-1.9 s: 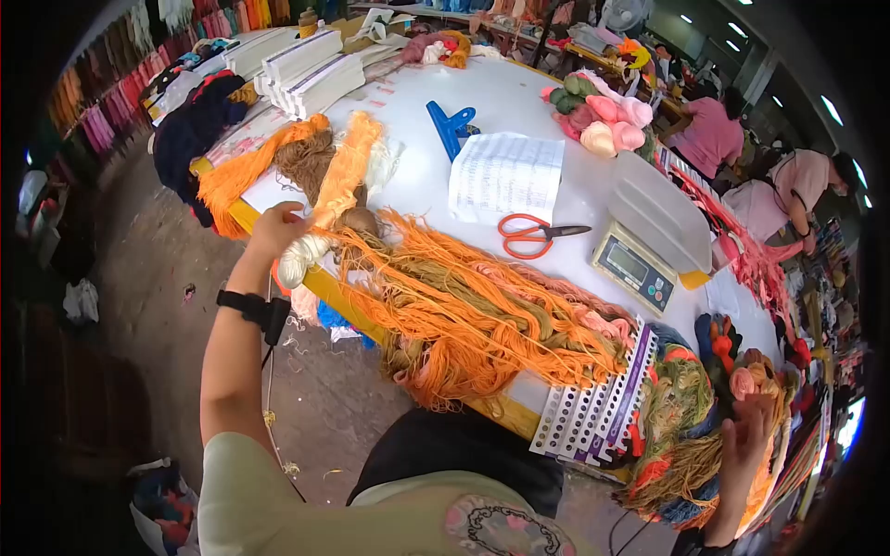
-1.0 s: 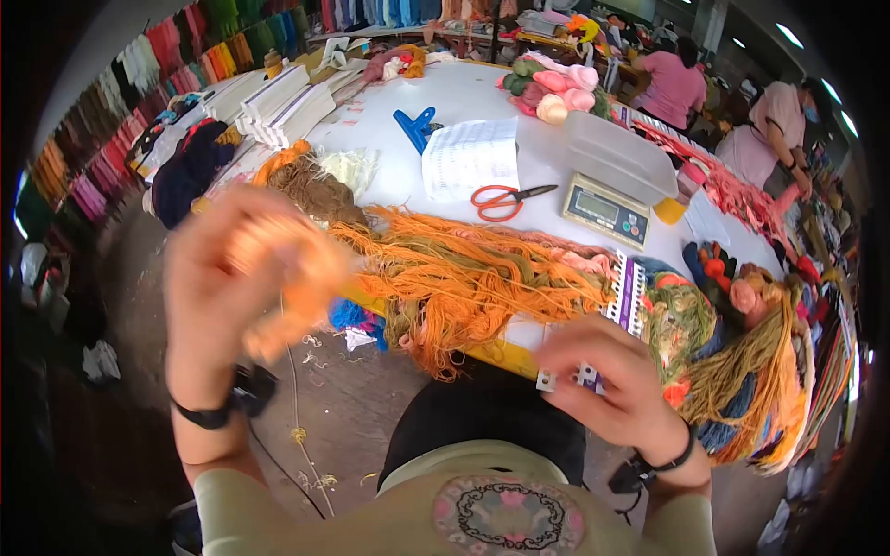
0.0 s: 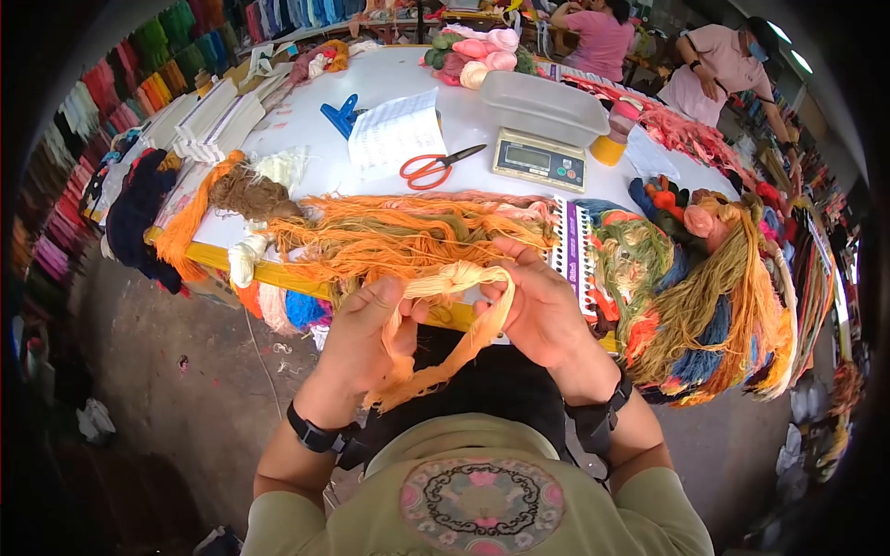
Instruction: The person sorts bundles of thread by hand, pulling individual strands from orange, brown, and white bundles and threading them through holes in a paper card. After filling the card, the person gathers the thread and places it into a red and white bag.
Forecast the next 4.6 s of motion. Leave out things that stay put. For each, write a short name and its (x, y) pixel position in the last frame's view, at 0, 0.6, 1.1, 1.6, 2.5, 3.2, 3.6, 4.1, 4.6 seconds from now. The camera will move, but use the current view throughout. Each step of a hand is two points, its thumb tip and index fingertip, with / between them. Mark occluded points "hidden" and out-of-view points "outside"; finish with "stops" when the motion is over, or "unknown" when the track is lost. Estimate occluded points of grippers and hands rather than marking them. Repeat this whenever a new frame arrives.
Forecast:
light orange thread skein: (452, 282) (397, 342) (431, 283) (419, 317) (408, 327) (426, 286) (441, 280) (453, 267) (333, 284)
left hand: (388, 275)/(407, 302) (285, 294)/(288, 295) (413, 398)/(415, 400) (416, 275)/(454, 267) (398, 284)/(423, 289) (491, 285)/(491, 289) (504, 278)/(504, 282) (509, 279)/(518, 279) (296, 217)/(306, 225)
right hand: (514, 255)/(502, 239) (507, 343)/(505, 347) (475, 234)/(457, 245) (437, 323)/(439, 314) (536, 284)/(533, 278) (515, 276)/(517, 272) (510, 274)/(517, 272) (505, 279)/(507, 275) (509, 289)/(508, 282)

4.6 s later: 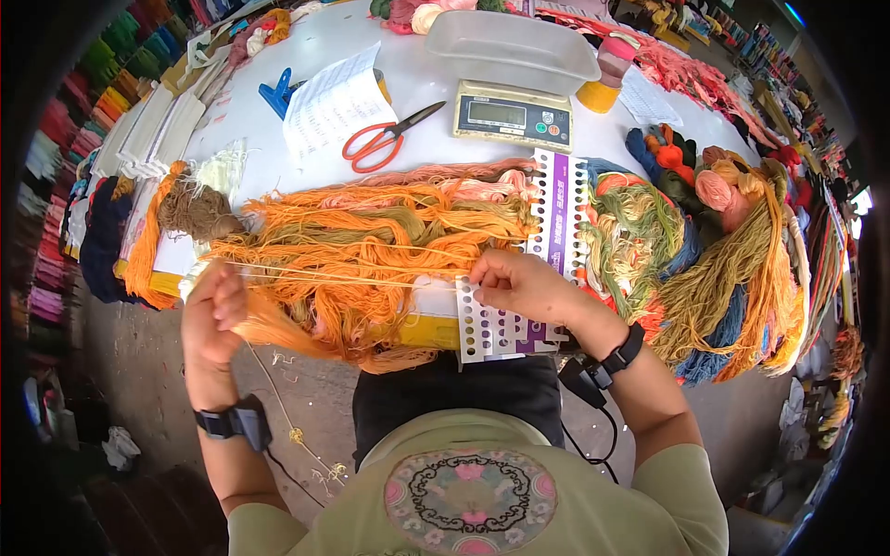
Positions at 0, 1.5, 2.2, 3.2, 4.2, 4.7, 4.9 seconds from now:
light orange thread skein: (271, 327) (412, 327) (391, 321) (418, 281) (349, 322) (348, 308) (428, 307)
left hand: (215, 260)/(225, 268) (403, 279)/(453, 259) (384, 269)/(420, 275) (483, 273)/(485, 274) (344, 268)/(355, 278) (318, 253)/(378, 234) (432, 260)/(478, 238)
right hand: (479, 296)/(478, 285) (445, 321)/(447, 315) (519, 274)/(510, 272) (491, 271)/(500, 264) (491, 293)/(489, 278) (460, 301)/(459, 286) (455, 305)/(459, 299)

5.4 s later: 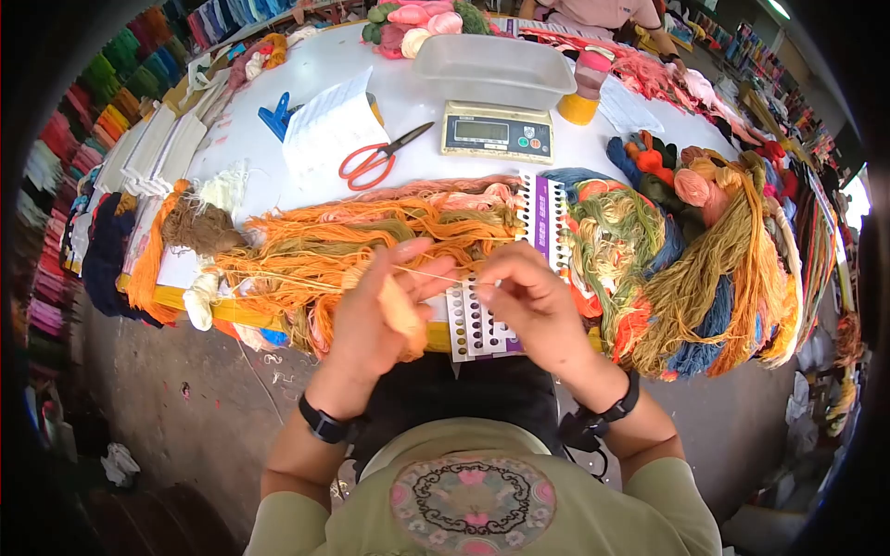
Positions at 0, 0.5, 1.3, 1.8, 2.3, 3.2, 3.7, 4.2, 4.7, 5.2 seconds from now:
light orange thread skein: (398, 309) (321, 310) (393, 278) (430, 283) (291, 301) (425, 298) (294, 305) (355, 277) (407, 280) (415, 279)
left hand: (380, 251)/(423, 245) (376, 266)/(395, 267) (466, 271)/(468, 268) (484, 285)/(486, 294) (287, 257)/(303, 259) (419, 247)/(456, 219) (226, 227)/(251, 211) (425, 267)/(441, 266) (508, 266)/(507, 268) (509, 275)/(522, 274)
right hand: (491, 289)/(491, 285) (664, 234)/(656, 227) (501, 273)/(505, 269) (497, 281)/(500, 270) (494, 292)/(500, 278) (456, 283)/(459, 274) (676, 240)/(668, 219) (556, 254)/(555, 250) (513, 261)/(519, 253) (513, 269)/(513, 259)

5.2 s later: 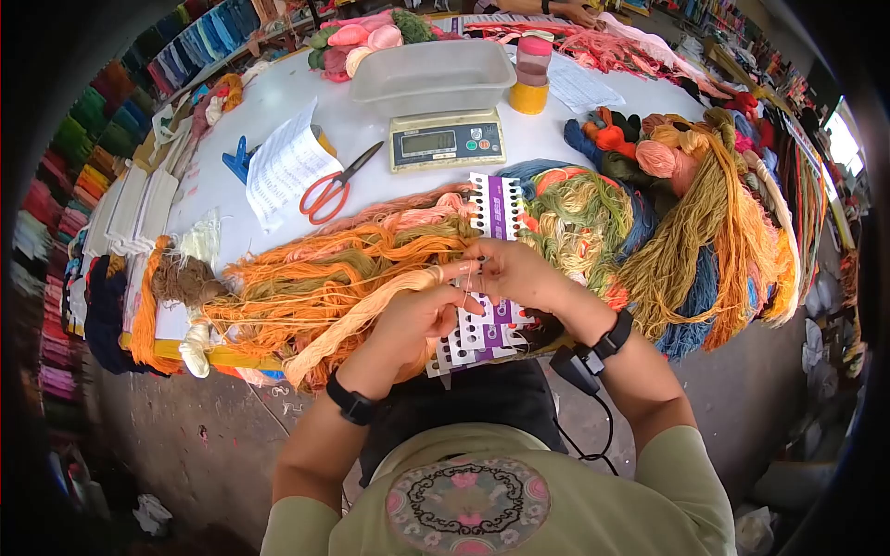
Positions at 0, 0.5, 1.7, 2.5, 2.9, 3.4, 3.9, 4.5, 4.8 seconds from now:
light orange thread skein: (369, 309) (280, 355) (346, 317) (376, 291) (385, 285) (385, 292) (381, 271) (312, 387) (363, 405)
left hand: (459, 290)/(475, 286) (231, 291)/(245, 297) (378, 277)/(424, 256) (471, 262)/(469, 265) (481, 257)/(482, 255) (482, 272)/(499, 249) (423, 260)/(422, 275) (284, 339)/(323, 342) (341, 421)/(420, 458)
right hand: (469, 281)/(470, 270) (471, 286)/(471, 281) (415, 315)/(415, 312) (501, 248)/(501, 247) (490, 253)/(495, 251) (485, 259)/(488, 252) (485, 263)/(485, 262) (416, 328)/(401, 297) (366, 403)/(328, 376)

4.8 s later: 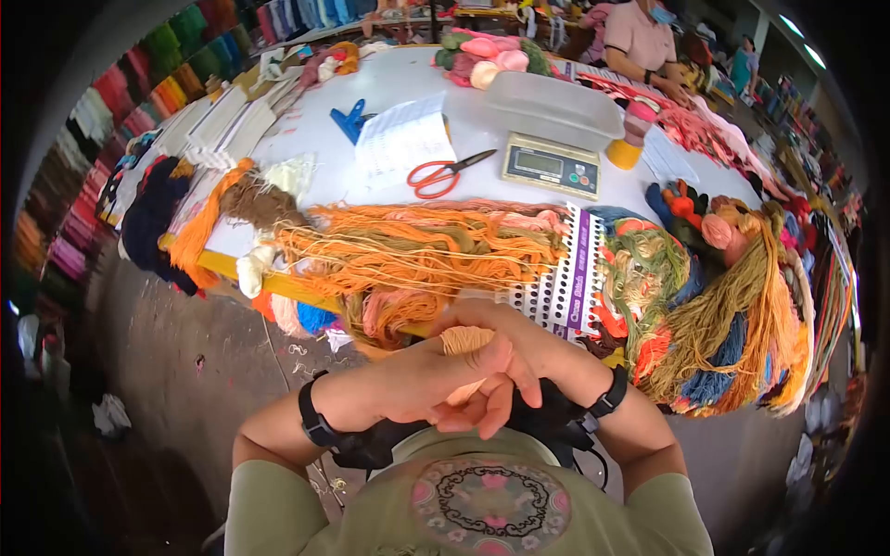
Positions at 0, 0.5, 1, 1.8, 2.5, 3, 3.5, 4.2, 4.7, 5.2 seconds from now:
light orange thread skein: (466, 347) (413, 371) (391, 359) (603, 345) (762, 279) (766, 307) stops
brown thread skein: (261, 203) (261, 203) (261, 203) (261, 203) (261, 203) (265, 197) (253, 146) (137, 287) (435, 297) (416, 329)
left hand: (495, 328)/(524, 395) (450, 426)/(485, 398) (367, 382)/(392, 356) (532, 337)/(539, 285) (363, 287)/(369, 287) (265, 218)/(268, 205) (242, 157)/(243, 155) (82, 236)/(92, 209) (403, 313)/(411, 300) (411, 329)/(393, 287)
right hand: (469, 346)/(441, 312) (437, 345)/(428, 334) (434, 354)/(421, 333) (699, 395)/(651, 332) (769, 222)/(771, 217) (757, 227)/(772, 193) (708, 270)/(732, 221) (471, 352)/(459, 294) (432, 323)/(441, 263) (432, 329)/(430, 287)

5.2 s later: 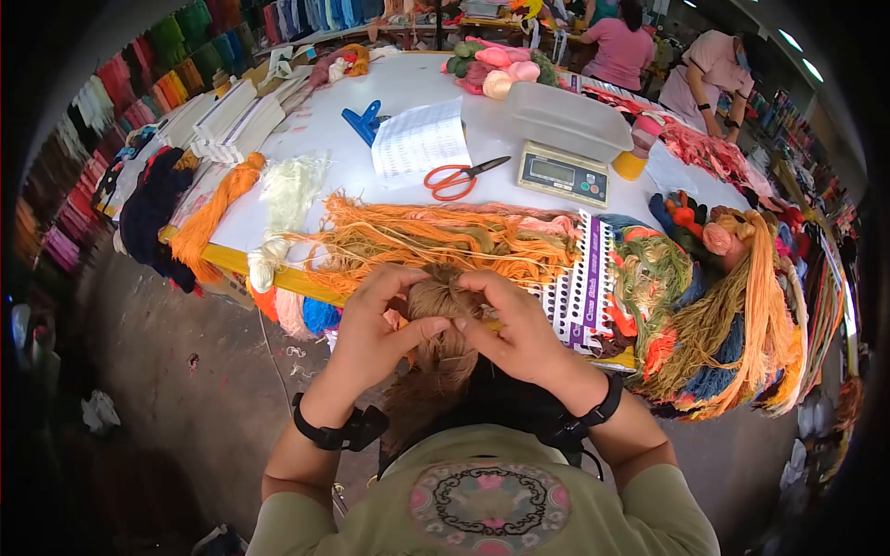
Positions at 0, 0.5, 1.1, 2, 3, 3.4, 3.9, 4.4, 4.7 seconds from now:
brown thread skein: (439, 327) (445, 340) (411, 340) (393, 344) (278, 318) (283, 331) (288, 349) (412, 338) (445, 317)
left hand: (444, 324)/(426, 282) (419, 309)/(424, 285) (353, 277)/(367, 260) (358, 367)/(357, 343) (136, 247)/(199, 271) (138, 281)/(206, 266) (178, 342)/(285, 206) (411, 286)/(457, 270) (456, 277)/(480, 268)
right hand: (465, 323)/(465, 281) (458, 309)/(462, 279) (439, 307)/(423, 285) (396, 354)/(377, 326) (414, 308)/(411, 304) (453, 325)/(450, 321) (428, 324)/(424, 295) (451, 324)/(447, 321) (490, 301)/(484, 305)

